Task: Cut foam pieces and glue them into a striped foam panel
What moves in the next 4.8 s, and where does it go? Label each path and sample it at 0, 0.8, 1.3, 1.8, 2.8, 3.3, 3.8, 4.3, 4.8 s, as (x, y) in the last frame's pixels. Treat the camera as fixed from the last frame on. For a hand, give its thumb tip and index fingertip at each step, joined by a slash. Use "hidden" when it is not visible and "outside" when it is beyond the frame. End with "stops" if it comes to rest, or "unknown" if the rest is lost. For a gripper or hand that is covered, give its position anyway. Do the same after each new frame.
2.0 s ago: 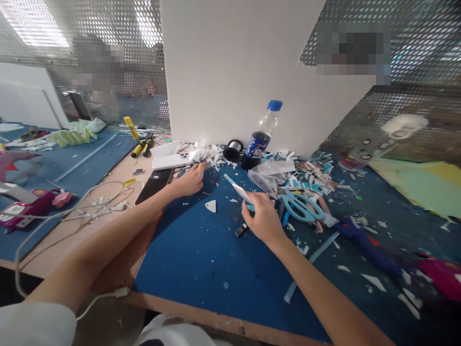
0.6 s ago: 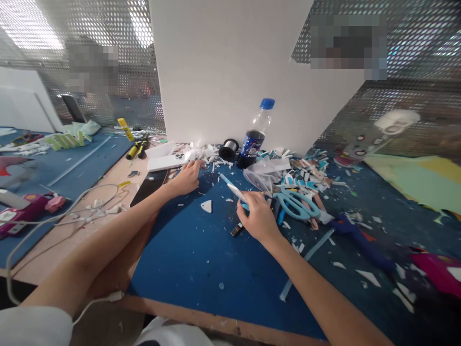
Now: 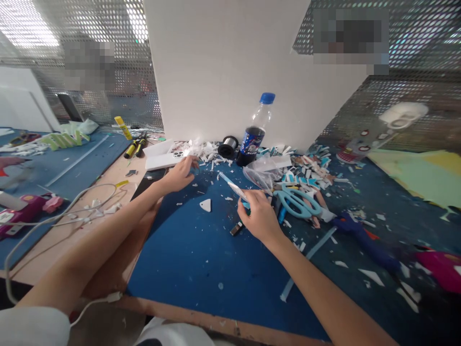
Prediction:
blue and white striped foam panel: (237, 191) (227, 194) (233, 196) (234, 194) (257, 179) (249, 182) (255, 180) (248, 180) (242, 180)
clear plastic bag: (259, 174) (259, 174) (259, 174) (277, 165) (201, 150) (192, 157) stops
black spool of clear line: (228, 148) (228, 148) (228, 148) (228, 148) (228, 148) (232, 145) (224, 147) (230, 172) (234, 198)
left hand: (192, 175)/(200, 164) (209, 186)/(206, 165) (227, 169)/(229, 158) (258, 156)/(262, 156) (209, 166)/(215, 154) (235, 152)/(231, 142) (225, 156)/(220, 135) (214, 162)/(224, 165) (230, 190)/(237, 182)
right hand: (240, 201)/(236, 193) (237, 202)/(228, 188) (241, 205)/(237, 189) (244, 204)/(241, 190) (263, 191)/(258, 186) (256, 193)/(256, 188) (258, 189)/(255, 181) (252, 189)/(240, 180) (248, 193)/(238, 185)

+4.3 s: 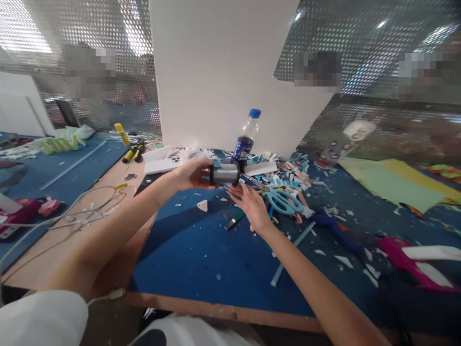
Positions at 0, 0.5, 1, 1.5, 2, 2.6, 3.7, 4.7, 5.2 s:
black spool of clear line: (225, 174) (229, 196) (248, 187) (247, 188) (243, 192) (246, 187) (238, 191) (211, 192) (211, 192)
left hand: (211, 165)/(219, 169) (226, 188)/(231, 182) (226, 207)/(224, 206) (235, 212)/(226, 202) (230, 204)/(226, 207) (201, 171)/(198, 180) (172, 166)/(165, 169) (184, 150)/(181, 157) (177, 140)/(176, 145)
right hand: (244, 187)/(234, 181) (241, 191)/(231, 185) (260, 180)/(239, 187) (257, 184)/(238, 191) (253, 188)/(237, 188) (255, 182)/(240, 187) (240, 160)/(233, 172) (234, 176)/(249, 171) (276, 200)/(278, 197)

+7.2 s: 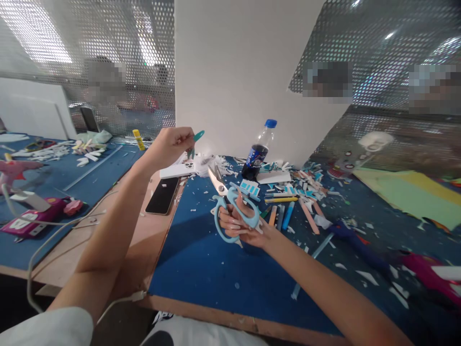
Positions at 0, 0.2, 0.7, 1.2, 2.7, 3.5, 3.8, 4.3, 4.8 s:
light blue scissors: (232, 204) (235, 203) (293, 202) (300, 209) (302, 213) stops
left hand: (194, 140)/(191, 149) (193, 138)/(190, 148) (198, 153)/(194, 163) (203, 154)/(198, 164) (223, 175)/(216, 182) (235, 189)/(226, 196) (235, 194)/(229, 202) (228, 199)/(223, 202) (251, 203)/(246, 197)
right hand: (231, 194)/(231, 216) (234, 196)/(234, 216) (290, 205)/(297, 209) (292, 203)/(301, 194) (237, 163)/(232, 163) (260, 189)/(250, 186) (254, 193)/(251, 207) (260, 213)/(267, 212) (334, 238)/(344, 228)

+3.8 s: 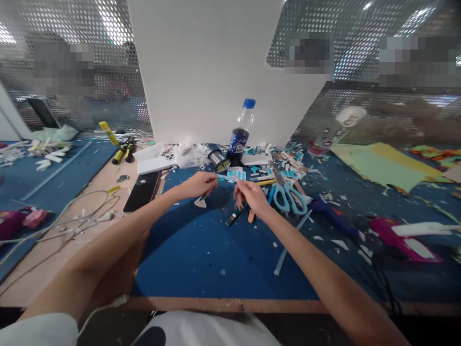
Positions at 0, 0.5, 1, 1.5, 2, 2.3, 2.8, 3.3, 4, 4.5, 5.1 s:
dark blue hot glue gun: (331, 213) (331, 213) (324, 207) (336, 215) (369, 215) (334, 195) (240, 183) (234, 185) (231, 189) stops
left hand: (218, 182)/(212, 190) (212, 187)/(207, 191) (235, 189)/(230, 184) (311, 228)/(310, 217) (272, 219)/(266, 215) (214, 205)/(207, 184) (205, 207)/(200, 181) (206, 200)/(201, 182) (208, 201)/(206, 188) stops
right hand: (236, 178)/(235, 193) (244, 198)/(250, 196) (313, 212)/(322, 202) (320, 215)/(335, 207) (334, 212)/(342, 207) (297, 189)/(295, 204) (233, 197)/(237, 208) (229, 204)/(244, 223) (228, 207)/(243, 225) stops

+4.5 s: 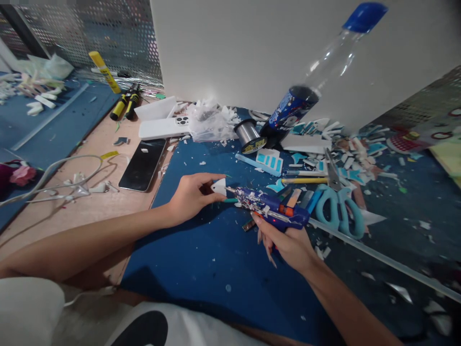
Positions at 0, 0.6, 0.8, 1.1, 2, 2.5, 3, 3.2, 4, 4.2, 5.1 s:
dark blue hot glue gun: (276, 210) (275, 209) (275, 209) (275, 209) (276, 210) (276, 210) (275, 210) (276, 210) (301, 195) (315, 188) (340, 199)
small white triangular foam piece: (220, 186) (220, 186) (219, 186) (219, 186) (219, 185) (219, 186) (220, 186) (220, 185) (220, 186) (225, 195) (223, 200)
left hand: (227, 196)/(225, 178) (226, 197)/(225, 179) (226, 195)/(225, 178) (226, 195)/(224, 178) (226, 195)/(224, 178) (224, 195)/(223, 179) (224, 196)/(223, 179) (225, 196)/(224, 180) (225, 194)/(224, 178) (228, 204)/(230, 186) (221, 180)/(219, 166)
right hand: (252, 215)/(271, 245) (252, 215)/(271, 244) (252, 216)/(271, 245) (252, 217)/(271, 245) (253, 217)/(271, 243) (254, 218)/(269, 242) (254, 216)/(269, 241) (255, 217)/(270, 242) (283, 196)/(291, 206) (293, 193)/(327, 189) (320, 198)/(378, 174)

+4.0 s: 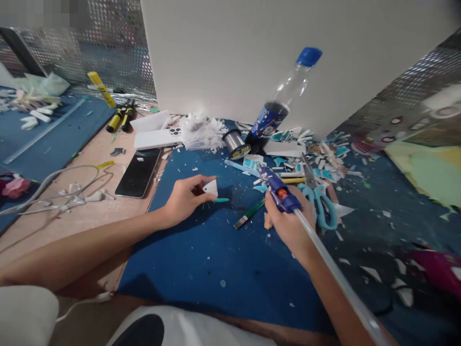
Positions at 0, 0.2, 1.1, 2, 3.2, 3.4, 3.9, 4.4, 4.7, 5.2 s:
dark blue hot glue gun: (279, 191) (290, 184) (308, 190) (313, 197) stops
small white triangular foam piece: (211, 188) (216, 196) (215, 201) stops
left hand: (216, 195)/(214, 181) (219, 205)/(221, 188) (212, 183)/(210, 171) (209, 172)/(209, 164) (202, 163)/(205, 155) (202, 163)/(206, 163) (224, 185)/(214, 197) (229, 192)/(219, 211) (224, 194)/(218, 212) (210, 204)/(204, 207)
right hand: (266, 193)/(273, 202) (274, 191)/(301, 186) (297, 194)/(338, 171) (244, 204)/(248, 215) (224, 157)/(228, 173) (231, 165)/(235, 183) (231, 195)/(239, 207) (230, 201)/(235, 209) (231, 190)/(235, 207) (228, 187)/(228, 204)

